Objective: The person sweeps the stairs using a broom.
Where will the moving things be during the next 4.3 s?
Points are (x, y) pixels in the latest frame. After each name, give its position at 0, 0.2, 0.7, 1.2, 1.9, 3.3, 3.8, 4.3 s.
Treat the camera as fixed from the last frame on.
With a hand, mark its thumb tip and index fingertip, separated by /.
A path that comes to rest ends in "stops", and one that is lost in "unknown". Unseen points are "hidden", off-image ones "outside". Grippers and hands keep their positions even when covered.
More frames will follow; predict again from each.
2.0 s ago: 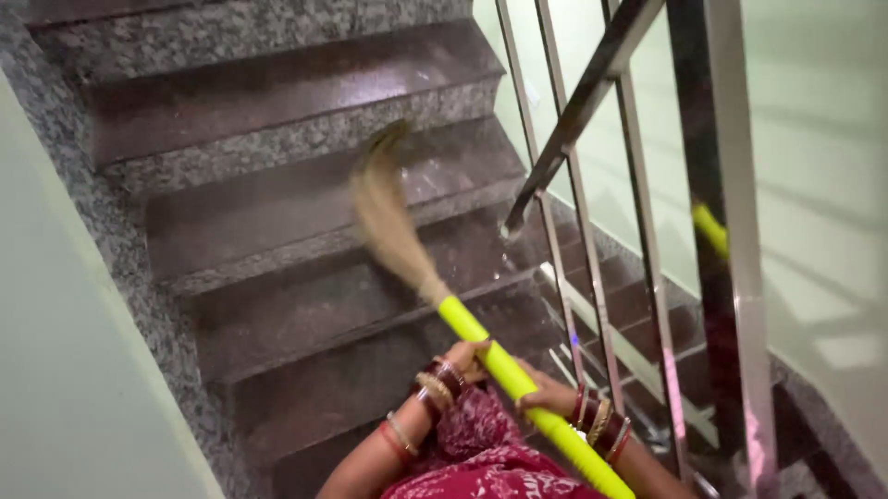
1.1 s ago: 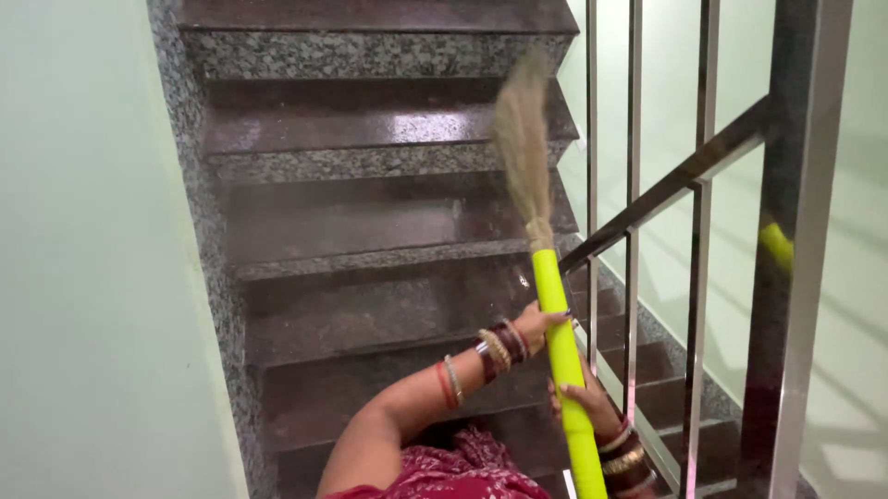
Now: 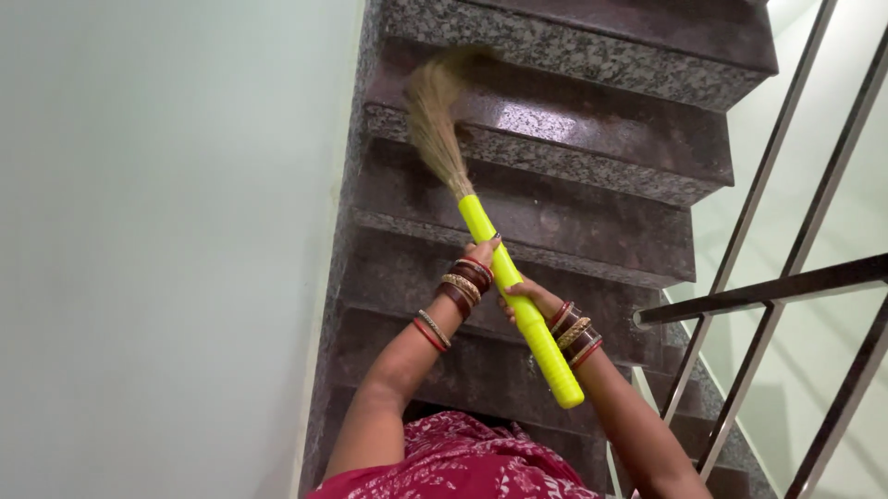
grass broom with yellow handle: (475, 213) (462, 222) (487, 219) (464, 279) (497, 311) (506, 346) (597, 353) (512, 302)
left hand: (498, 234)/(494, 241) (494, 243)/(487, 250) (525, 255)/(521, 256) (510, 301)/(506, 302) (538, 315)/(540, 323) (503, 400)/(512, 385) (550, 442)/(563, 416) (494, 354)/(514, 355)
right hand: (508, 289)/(498, 276) (510, 301)/(496, 284) (539, 322)/(523, 300) (532, 367)/(513, 340) (568, 388)/(546, 363) (531, 343)/(520, 342) (580, 352)/(551, 361) (504, 290)/(490, 306)

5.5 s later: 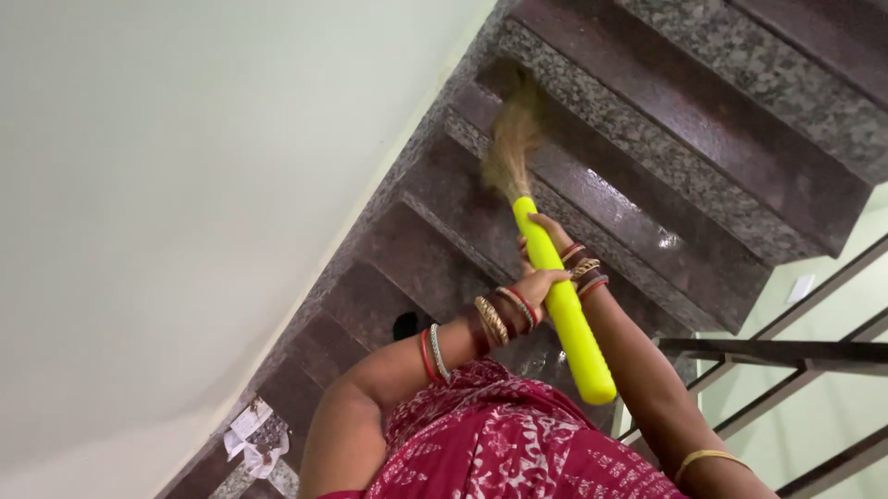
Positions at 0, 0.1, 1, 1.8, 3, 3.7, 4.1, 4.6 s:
grass broom with yellow handle: (526, 212) (515, 213) (536, 251) (494, 288) (656, 215) (497, 122) (554, 114) (467, 62)
left hand: (571, 270)/(562, 261) (570, 276)/(568, 271) (611, 319)/(613, 316) (589, 328)/(596, 326) (618, 296)/(614, 293) (414, 219)/(429, 189) (480, 154)/(495, 156) (411, 132)/(423, 139)
right hand: (530, 213)/(520, 228) (521, 217)/(513, 233) (545, 258)/(534, 270) (524, 305)/(511, 299) (643, 219)/(631, 224) (480, 142)/(497, 136) (543, 123)/(548, 130) (457, 79)/(468, 81)

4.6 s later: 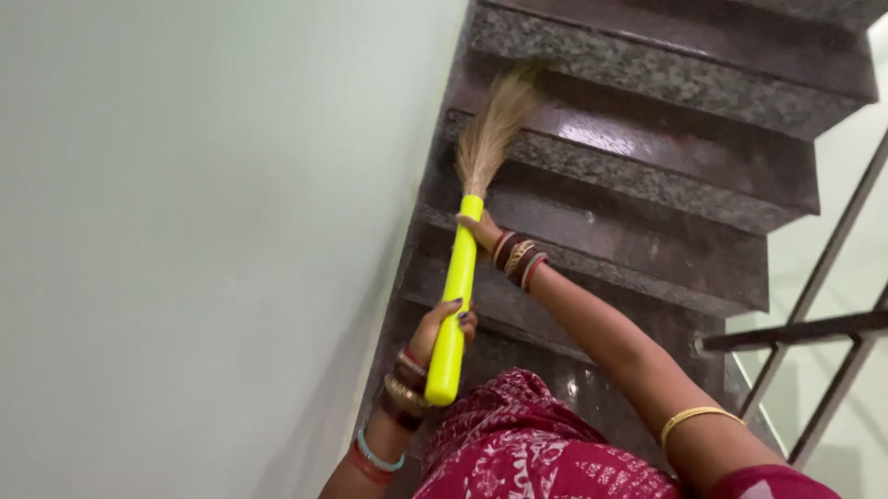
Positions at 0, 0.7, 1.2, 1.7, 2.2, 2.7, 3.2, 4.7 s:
grass broom with yellow handle: (470, 209) (599, 229) (606, 204) (518, 179) (595, 238) (677, 241) (705, 214) (760, 69)
left hand: (456, 304)/(468, 302) (515, 333)/(529, 301) (570, 271)/(581, 276) (535, 276)/(521, 251) (560, 278)/(558, 279) (691, 266)/(688, 269) (729, 218)/(721, 229) (786, 88)/(767, 102)
right hand: (458, 218)/(465, 212) (570, 242)/(589, 232) (582, 206)/(588, 206) (504, 217)/(504, 221) (626, 308)/(624, 271) (709, 334)/(708, 294) (759, 281)/(740, 259) (828, 107)/(801, 103)

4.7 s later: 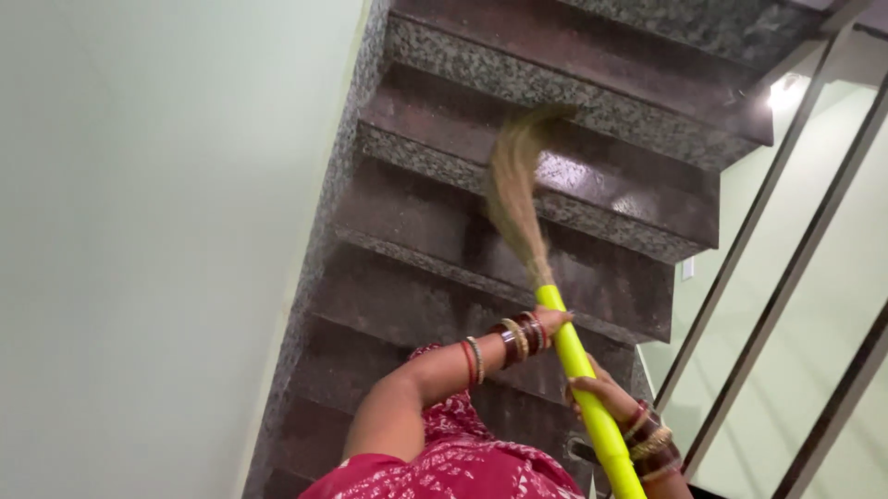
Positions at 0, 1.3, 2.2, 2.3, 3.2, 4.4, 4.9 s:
grass broom with yellow handle: (549, 298) (488, 230) (511, 239) (529, 237) (744, 321) (666, 166) (683, 161)
left hand: (576, 310)/(568, 313) (524, 235)/(530, 246) (540, 239)/(538, 250) (554, 244)/(549, 251) (757, 366)/(724, 357) (693, 222)/(672, 217) (710, 206)/(688, 210)
right hand: (571, 381)/(568, 352) (563, 299)/(537, 255) (593, 302)/(565, 264) (603, 308)/(582, 263) (755, 410)/(764, 380) (741, 240)/(708, 215) (731, 223)/(702, 219)

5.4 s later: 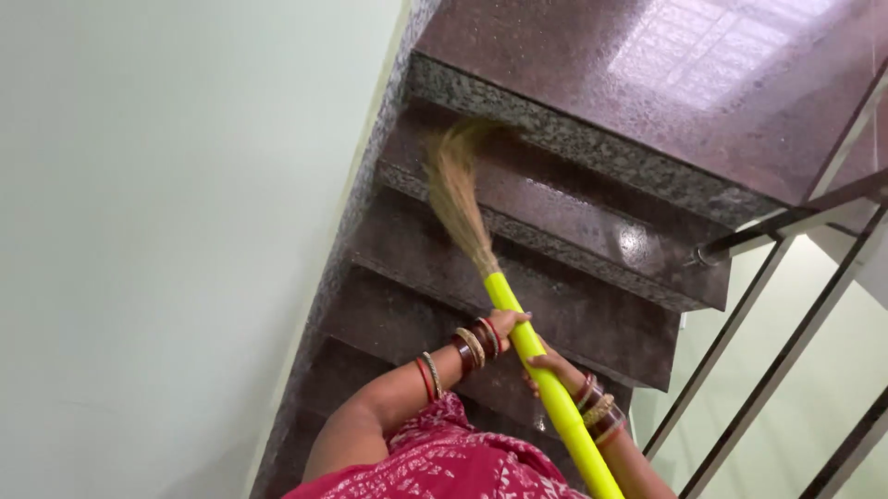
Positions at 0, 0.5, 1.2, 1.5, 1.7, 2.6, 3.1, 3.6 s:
grass broom with yellow handle: (499, 288) (536, 295) (524, 300) (578, 303) (627, 333) (727, 327) (635, 205) (610, 101)
left hand: (533, 314)/(529, 314) (568, 331)/(575, 344) (549, 302)/(552, 310) (604, 319)/(600, 321) (653, 354)/(641, 359) (740, 376)/(725, 363) (655, 255)/(651, 259) (641, 164)/(643, 176)
right hand: (533, 364)/(524, 337) (590, 394)/(577, 341) (591, 377)/(569, 325) (624, 392)/(613, 347) (659, 423)/(652, 384) (720, 435)/(727, 396) (657, 279)/(657, 251) (667, 151)/(651, 129)

